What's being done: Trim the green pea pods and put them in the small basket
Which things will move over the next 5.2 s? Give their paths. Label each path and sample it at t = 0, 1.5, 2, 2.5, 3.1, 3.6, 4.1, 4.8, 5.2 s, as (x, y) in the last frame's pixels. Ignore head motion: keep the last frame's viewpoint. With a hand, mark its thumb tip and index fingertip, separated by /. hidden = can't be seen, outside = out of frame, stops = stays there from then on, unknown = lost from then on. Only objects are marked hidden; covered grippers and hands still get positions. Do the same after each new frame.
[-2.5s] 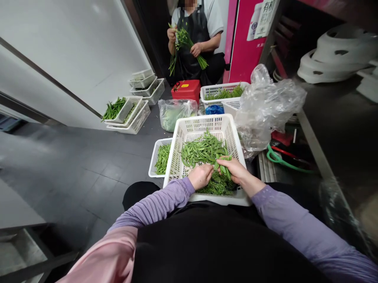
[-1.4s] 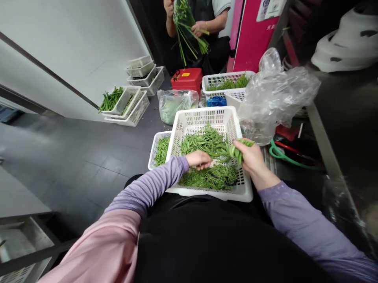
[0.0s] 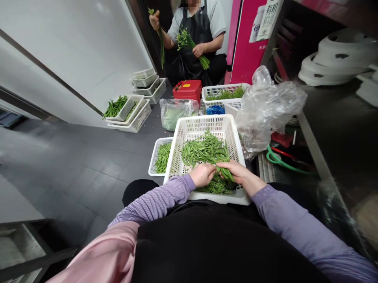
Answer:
bunch of green pea pods: (225, 171) (249, 148) (240, 152) (223, 161) (223, 164) (228, 159) (226, 178) (202, 169) (163, 144)
left hand: (214, 171)/(215, 173) (217, 167)/(212, 170) (225, 158)/(223, 159) (215, 162)/(215, 162) (213, 160)/(212, 163) (214, 171)/(214, 170) (218, 173)/(210, 176) (194, 187)/(198, 184) (196, 193)/(198, 194)
right hand: (216, 164)/(217, 165) (244, 137)/(243, 138) (234, 142)/(234, 144) (217, 164)/(216, 161) (217, 166)/(216, 163) (220, 158)/(221, 156) (217, 179)/(212, 176) (198, 161)/(198, 159) (157, 139)/(160, 139)

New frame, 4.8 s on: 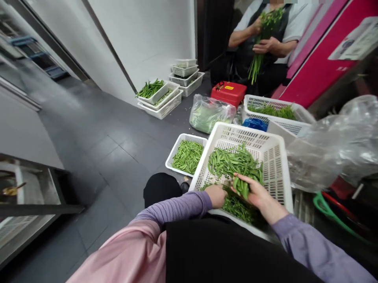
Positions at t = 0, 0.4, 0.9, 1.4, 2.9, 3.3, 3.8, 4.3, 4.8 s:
bunch of green pea pods: (241, 186) (199, 142) hidden hidden hidden hidden hidden hidden hidden
bunch of green pea pods: hidden hidden hidden hidden (286, 180) (260, 193) (311, 170) (317, 173) (270, 179)
left hand: (223, 201)/(226, 198) (224, 208)/(225, 209) (219, 195)/(220, 197) (247, 177)/(246, 177) (236, 184)/(237, 184) (254, 192)/(247, 192) (261, 187)/(258, 192) (259, 180)/(259, 180) (268, 177)/(262, 179)
right hand: (239, 176)/(238, 174) (195, 136)/(196, 136) (225, 140)/(225, 137) (271, 187)/(270, 184) (283, 181)/(279, 177) (261, 195)/(258, 191) (311, 170)/(303, 170) (306, 165)/(304, 167) (262, 180)/(262, 179)

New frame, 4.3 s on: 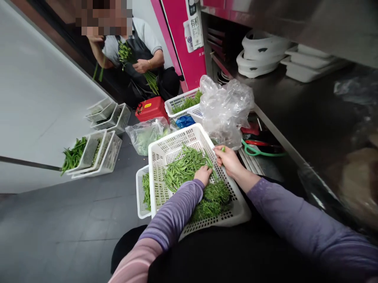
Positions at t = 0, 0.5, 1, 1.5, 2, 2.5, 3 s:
bunch of green pea pods: (223, 150) (205, 176) (208, 173) (206, 169) (223, 155) (219, 153) (207, 177)
left hand: (210, 173)/(212, 172) (199, 180)/(199, 183) (199, 194)/(200, 198) (199, 189)/(199, 195) (202, 188)/(204, 188) (212, 179)/(213, 176) (198, 181)/(197, 182)
right hand: (213, 150)/(215, 150) (201, 181)/(201, 180) (200, 178)/(202, 175) (202, 179)/(201, 174) (218, 149)/(222, 151) (210, 157)/(213, 156) (203, 181)/(203, 180)

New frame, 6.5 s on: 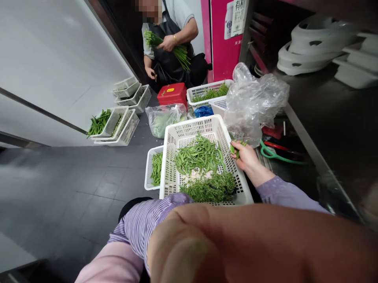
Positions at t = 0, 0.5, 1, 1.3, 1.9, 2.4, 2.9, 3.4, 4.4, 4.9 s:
bunch of green pea pods: (236, 148) (236, 149) (239, 149) (238, 146) (215, 163) (208, 175) (219, 165) (223, 168) (228, 154) (213, 174)
right hand: (230, 144)/(238, 146) (230, 144)/(237, 146) (235, 140)/(241, 142) (232, 140)/(233, 138) (215, 168)/(213, 165) (212, 181)/(204, 176) (214, 168)/(207, 167) (217, 164)/(210, 167) (216, 159)/(219, 158) (209, 179)/(208, 178)

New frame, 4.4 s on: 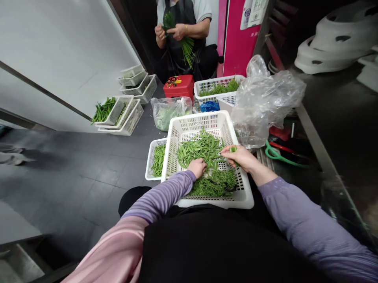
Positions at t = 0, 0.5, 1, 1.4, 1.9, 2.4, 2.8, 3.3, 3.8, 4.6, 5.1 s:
bunch of green pea pods: (233, 150) (215, 169) (224, 161) (229, 165) (238, 149) (222, 159) (215, 165) (225, 157) (231, 161) (245, 143) (214, 163)
left hand: (207, 169)/(208, 167) (207, 173)/(206, 171) (201, 187)/(200, 186) (213, 175)/(208, 182) (211, 174)/(211, 171) unknown
right hand: (220, 155)/(222, 153) (210, 173)/(210, 172) (213, 163)/(215, 163) (219, 156)/(218, 163) (233, 138)/(233, 143) (219, 162)/(221, 161) (212, 168)/(212, 166) (216, 160)/(215, 159) (223, 153)/(218, 164) (244, 130)/(242, 135) (214, 165)/(211, 162)

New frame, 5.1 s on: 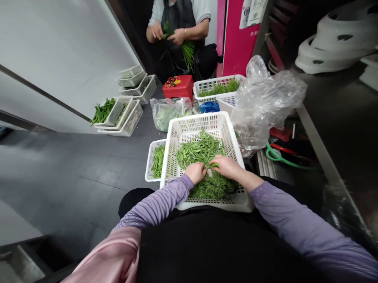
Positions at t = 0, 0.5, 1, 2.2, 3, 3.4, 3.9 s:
bunch of green pea pods: (214, 165) (216, 168) (227, 164) (237, 150) (214, 168) (216, 167) (221, 164)
left hand: (206, 170)/(204, 170) (206, 173)/(205, 174) (199, 185)/(202, 173) (203, 170)/(204, 170) (211, 173)/(208, 172) (204, 175)/(208, 181) (201, 184)/(201, 188)
right hand: (213, 167)/(210, 164) (210, 171)/(208, 171) (218, 159)/(218, 155) (232, 142)/(232, 144) (212, 173)/(210, 169) (212, 172)/(212, 170) (211, 170)/(215, 168)

